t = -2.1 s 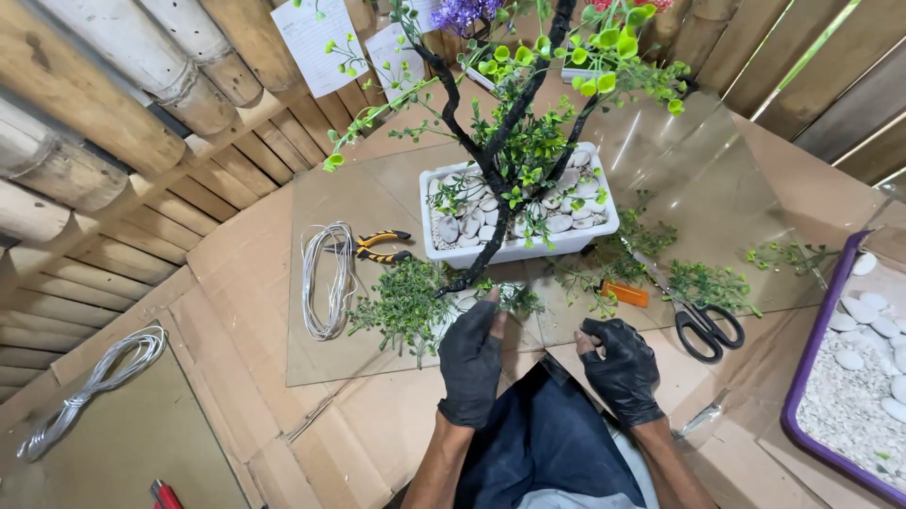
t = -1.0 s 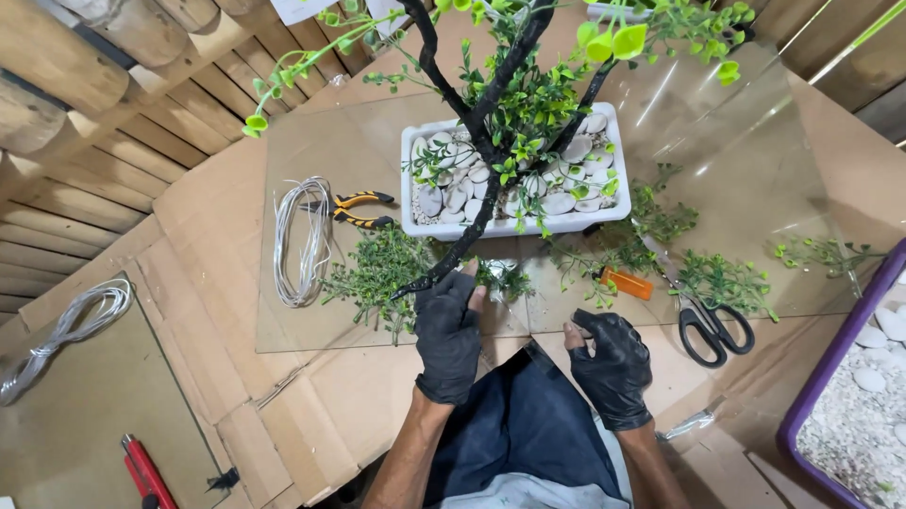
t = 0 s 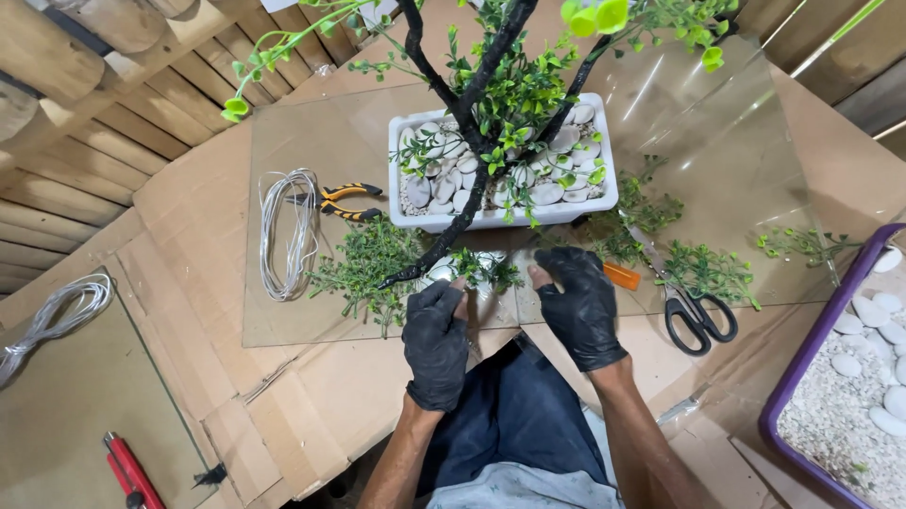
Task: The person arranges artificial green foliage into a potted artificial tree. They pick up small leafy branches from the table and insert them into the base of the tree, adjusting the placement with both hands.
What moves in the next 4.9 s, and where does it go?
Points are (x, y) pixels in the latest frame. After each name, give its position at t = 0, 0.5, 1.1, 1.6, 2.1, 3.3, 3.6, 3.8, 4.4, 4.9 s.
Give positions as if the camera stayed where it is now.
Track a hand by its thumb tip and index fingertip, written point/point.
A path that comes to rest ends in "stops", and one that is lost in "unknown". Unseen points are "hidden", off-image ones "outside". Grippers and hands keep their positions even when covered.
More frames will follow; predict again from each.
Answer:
small green leafy sprig: (503, 273) (505, 297) (509, 329) (514, 348) (373, 302) (409, 148) (412, 142) (411, 126) (442, 114) (447, 120)
left hand: (464, 296)/(458, 278) (465, 278)/(473, 237) (480, 306)/(501, 284) (482, 331)/(490, 311) (377, 308)/(363, 293) (424, 179)/(410, 165) (432, 167)/(420, 162) (425, 155)/(428, 151) (452, 135)/(448, 154) (460, 137)/(446, 156)
right hand: (529, 267)/(539, 256) (511, 263)/(517, 257) (508, 304)/(504, 289) (504, 312)/(492, 309) (514, 299)/(503, 325) (416, 176)/(427, 162) (444, 186)/(447, 171) (499, 246)/(501, 233) (552, 297)/(549, 291) (551, 306)/(550, 298)

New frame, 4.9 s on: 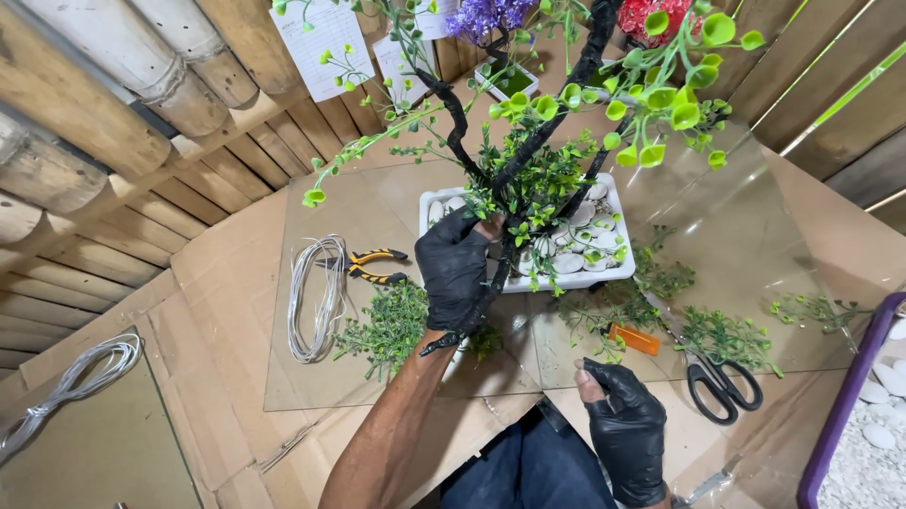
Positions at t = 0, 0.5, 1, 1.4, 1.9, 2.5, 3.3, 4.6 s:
left hand: (497, 218)/(485, 235) (492, 220)/(480, 208) (491, 218)/(488, 212) (491, 215)/(489, 218) (492, 219)/(492, 220) (496, 220)/(497, 227) (500, 220)/(492, 218) (503, 224)/(501, 214)
right hand: (583, 375)/(582, 367) (585, 382)/(580, 371) (581, 387)/(576, 375) (577, 387)/(575, 378) (574, 389)/(572, 378) stops

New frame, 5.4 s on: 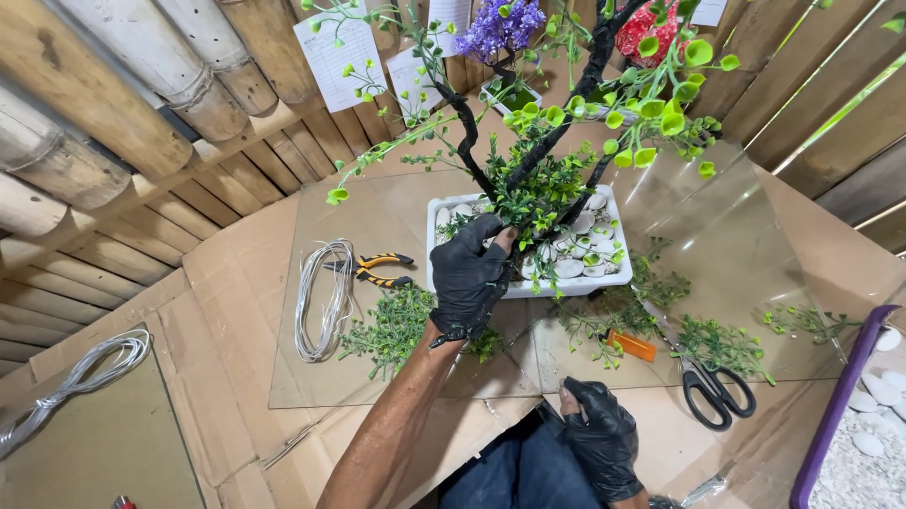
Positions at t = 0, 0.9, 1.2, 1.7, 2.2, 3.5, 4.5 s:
small green leafy sprig: (512, 209) (509, 213) (509, 213) (509, 213) (509, 213) (509, 213) (492, 217)
left hand: (509, 234)/(501, 222) (437, 255)/(430, 233) (469, 244)/(449, 211) (482, 226)/(477, 215) (481, 229)/(474, 206) (444, 231)/(454, 208) (471, 234)/(476, 212)

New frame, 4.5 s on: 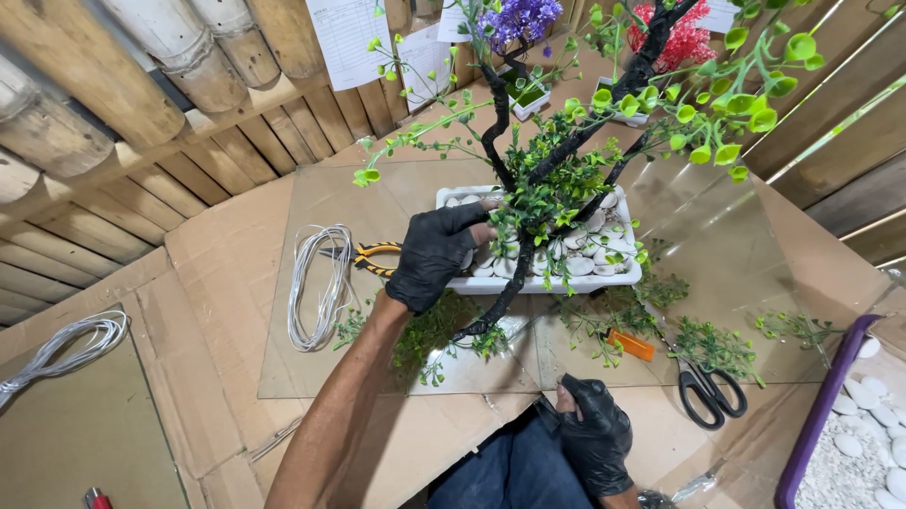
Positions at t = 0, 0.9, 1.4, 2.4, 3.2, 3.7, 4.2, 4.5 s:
small green leafy sprig: (512, 212) (505, 196) (504, 198) (504, 198) (506, 194) (507, 195) (512, 195) (515, 197)
left hand: (492, 229)/(497, 206) (476, 191)/(491, 221) (469, 206)/(484, 204) (496, 211)/(494, 203) (501, 210)/(498, 201) (499, 212)/(496, 200) (501, 216)/(502, 205) (505, 220)/(505, 207)
right hand: (564, 389)/(565, 379) (566, 390)/(567, 378) (566, 390)/(566, 378) (511, 239)/(525, 216) (509, 223)/(522, 205) (507, 224)/(517, 210) (502, 227)/(513, 210) (509, 231)/(515, 218)

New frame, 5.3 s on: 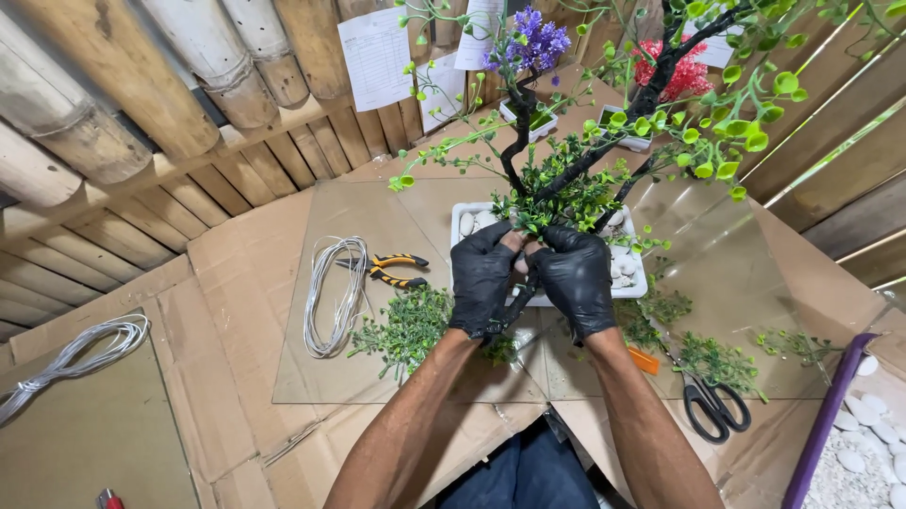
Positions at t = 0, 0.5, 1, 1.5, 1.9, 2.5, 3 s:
left hand: (521, 229)/(518, 218) (521, 222)/(524, 222) (519, 220)/(527, 230) (516, 222)/(518, 237) (513, 225)/(515, 241) (510, 225)/(516, 237) (508, 217)/(515, 223)

